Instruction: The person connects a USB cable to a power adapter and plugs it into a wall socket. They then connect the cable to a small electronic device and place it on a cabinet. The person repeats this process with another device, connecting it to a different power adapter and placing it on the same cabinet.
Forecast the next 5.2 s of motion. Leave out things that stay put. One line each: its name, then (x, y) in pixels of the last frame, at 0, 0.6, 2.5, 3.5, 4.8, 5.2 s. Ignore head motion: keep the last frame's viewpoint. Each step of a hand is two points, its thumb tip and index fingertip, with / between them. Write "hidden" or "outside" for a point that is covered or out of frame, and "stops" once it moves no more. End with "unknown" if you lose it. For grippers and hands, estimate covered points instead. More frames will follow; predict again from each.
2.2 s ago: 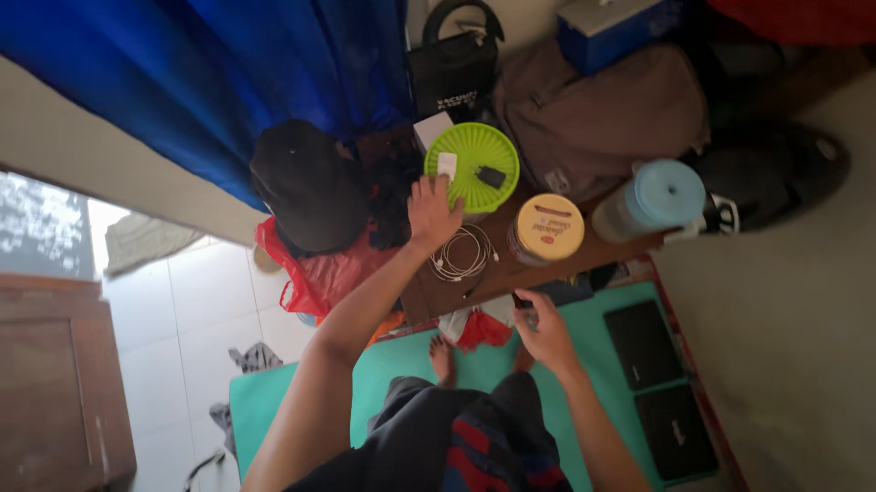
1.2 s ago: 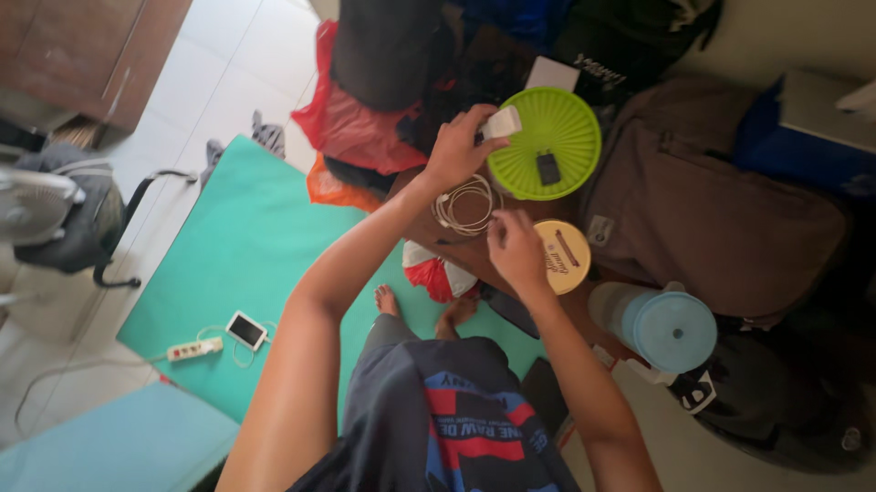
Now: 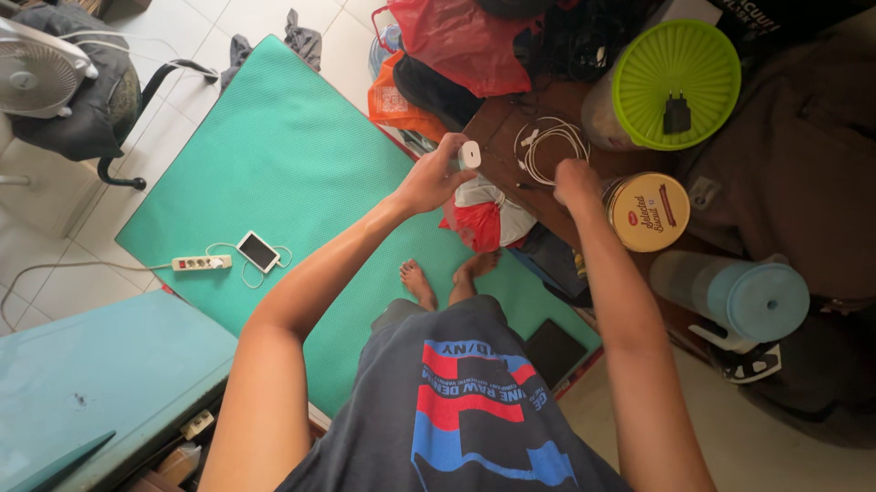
white power adapter: (469, 154) (472, 156) (550, 255) (305, 348) (376, 489) (371, 472)
white USB cable: (552, 149) (549, 154) (700, 257) (480, 449) (361, 485) outside
left hand: (474, 176)/(466, 140) (476, 178)/(468, 142) (536, 270)/(558, 237) (309, 349)/(311, 326) outside/(378, 470) (399, 479)/(375, 452)
right hand: (564, 186)/(560, 184) (518, 176)/(524, 169) outside (642, 41)/(665, 75) (409, 283)/(402, 269) (358, 380)/(370, 391)

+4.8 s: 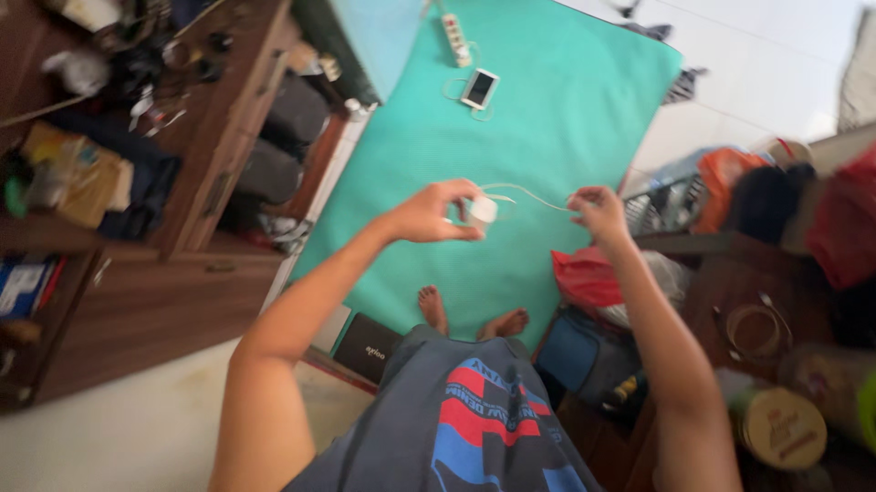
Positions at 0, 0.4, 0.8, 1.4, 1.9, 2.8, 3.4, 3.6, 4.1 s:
white power adapter: (480, 210) (501, 202) (488, 193) (473, 170) (478, 158) (486, 162) (486, 171) (494, 169) (540, 173)
white USB cable: (527, 193) (534, 239) (519, 208) (507, 140) (521, 162) (523, 156) (520, 164) (523, 161) (573, 174)
left hand: (478, 238)/(484, 209) (501, 229)/(505, 201) (489, 223)/(491, 191) (477, 194)/(468, 160) (484, 178)/(474, 145) (489, 184)/(481, 149) (486, 190)/(479, 159) (492, 187)/(484, 157) (536, 189)/(535, 160)
right hand: (576, 198)/(583, 188) (534, 171)/(502, 186) (552, 166)/(549, 161) (570, 164)/(587, 148) (598, 171)/(612, 171) (592, 167)/(593, 166) (567, 176)/(570, 165) (570, 177)/(573, 166) (615, 182)/(622, 174)

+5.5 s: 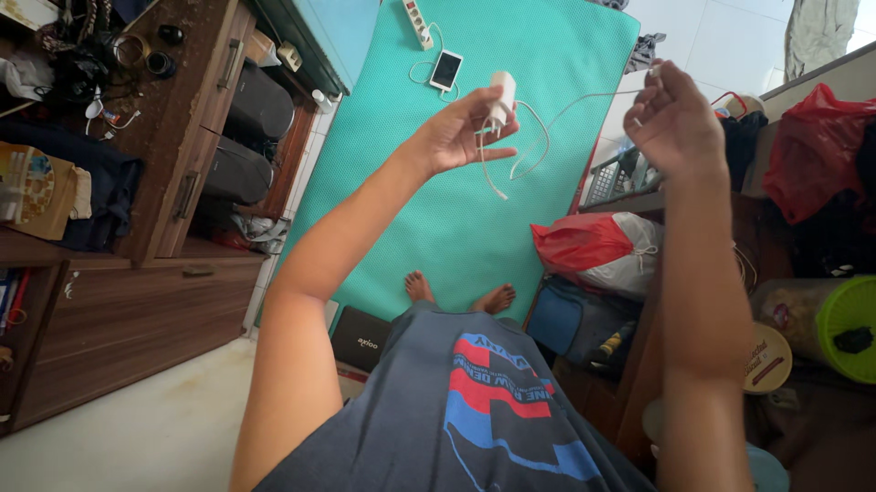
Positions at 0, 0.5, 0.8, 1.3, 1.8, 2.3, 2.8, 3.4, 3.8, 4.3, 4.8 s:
white power adapter: (502, 96) (492, 79) (505, 95) (525, 129) (532, 127) (533, 126) (538, 126) (493, 39) (495, 76) (480, 52) (435, 18)
white USB cable: (547, 130) (535, 134) (534, 126) (552, 81) (567, 97) (567, 100) (560, 75) (484, 107) (492, 151) outside (433, 61)
left hand: (498, 92)/(510, 108) (489, 73)/(504, 89) (510, 97)/(510, 99) (532, 152)/(528, 110) (538, 150)/(532, 104) (539, 147)/(534, 102) (537, 152)/(537, 103) (494, 41)/(498, 52) (506, 95)/(502, 83) (501, 73)/(467, 42) (443, 27)/(428, 35)
right hand: (674, 66)/(664, 68) (654, 85)/(645, 89) (623, 92)/(617, 88) (576, 120)/(581, 104) (572, 120)/(579, 110) (573, 118)/(580, 108) (566, 120)/(575, 112) (585, 134)/(582, 133) (556, 125)/(549, 124) (512, 69)/(509, 58) (453, 19)/outside

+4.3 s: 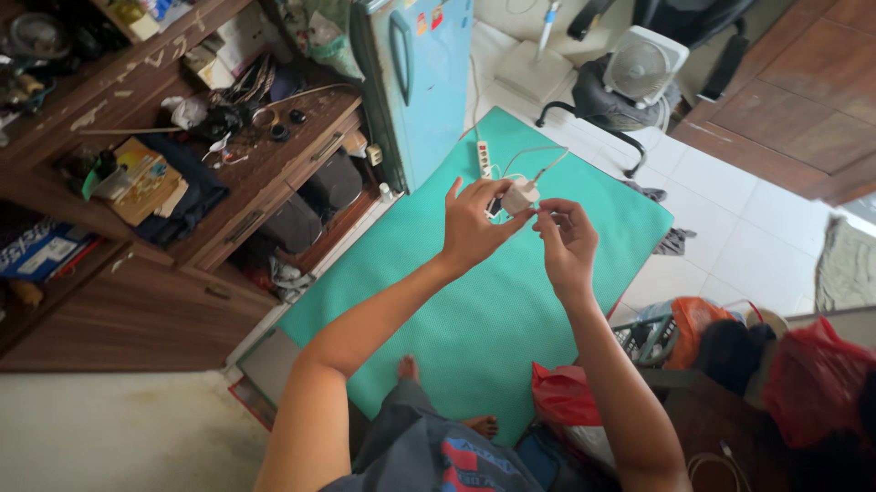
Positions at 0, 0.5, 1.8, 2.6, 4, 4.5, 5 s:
white power adapter: (520, 195) (498, 169) hidden outside outside outside outside
white USB cable: (527, 152) (485, 191) (675, 35) outside outside outside outside
left hand: (532, 215)/(513, 187) (499, 171)/(488, 173) (517, 69)/(517, 76) outside outside outside outside
right hand: (542, 215)/(542, 206) (508, 168)/(501, 146) outside outside outside outside outside

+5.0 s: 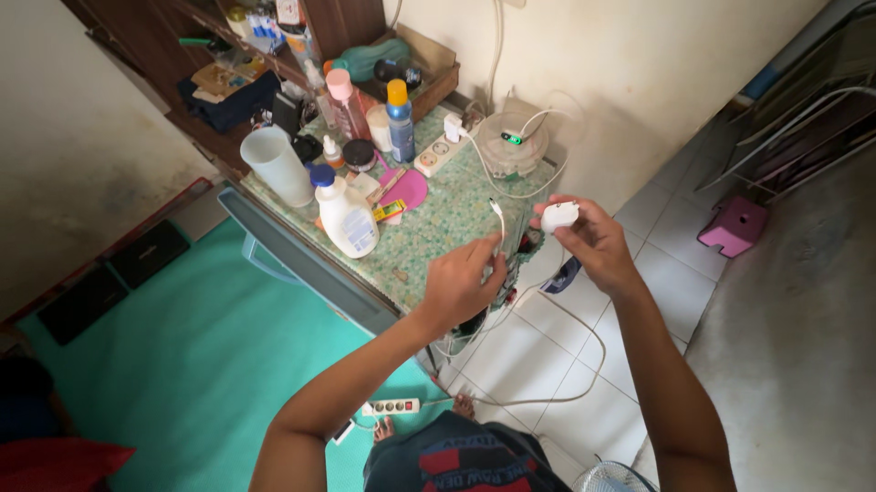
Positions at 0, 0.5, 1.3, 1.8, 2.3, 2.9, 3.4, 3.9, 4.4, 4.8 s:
white power adapter: (560, 216) (582, 168) (502, 122) (472, 138) (470, 144) (470, 147) (468, 153) (472, 141) stops
white USB cable: (495, 317) (487, 295) (503, 297) (505, 308) (504, 309) (506, 308) (499, 306) (487, 301) (499, 210) (492, 210)
left hand: (500, 256)/(501, 236) (484, 280)/(488, 259) (446, 272)/(452, 259) (450, 283)/(452, 272) (451, 284)/(453, 273) (455, 283)/(456, 273) (453, 283)/(456, 273) (449, 278)/(450, 270) (496, 213)/(499, 197) (491, 215)/(496, 201)
right hand: (557, 230)/(553, 200) (593, 181)/(598, 151) (521, 123)/(512, 105) (472, 140)/(469, 119) (471, 147)/(471, 130) (472, 148)/(473, 133) (469, 157)/(469, 140) (526, 96)/(528, 93) (510, 233)/(506, 217) (508, 235)/(507, 225)

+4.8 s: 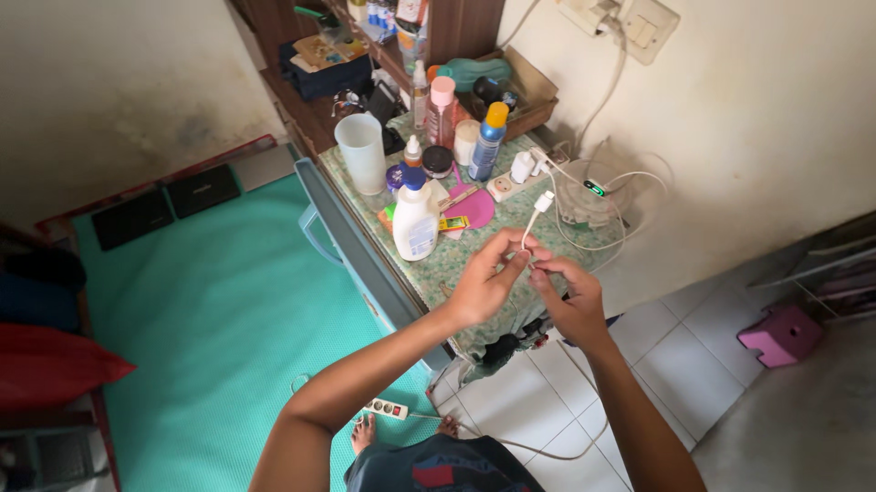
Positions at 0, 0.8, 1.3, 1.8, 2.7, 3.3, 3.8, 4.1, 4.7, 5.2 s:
white USB cable: (527, 249) (482, 310) hidden hidden hidden hidden hidden hidden hidden hidden
small round black device: hidden hidden hidden hidden (391, 151) (391, 151) (391, 151) (391, 151) (373, 147) (318, 198)
left hand: (526, 254)/(534, 242) (470, 404)/(462, 382) outside/(245, 469) (87, 487)/(85, 466) (134, 237)/(144, 226) (230, 140)/(245, 137) (283, 119)/(299, 118) (305, 113)/(318, 111) (302, 117)/(321, 120) (257, 131)/(279, 144)
right hand: (536, 276)/(537, 266) (482, 344)/(494, 325) (330, 419)/(338, 408) (221, 417)/(223, 396) (174, 244)/(188, 229) (262, 158)/(278, 156) (350, 136)/(380, 137) (368, 130)/(391, 128) (343, 107)/(363, 107) (274, 149)/(304, 140)

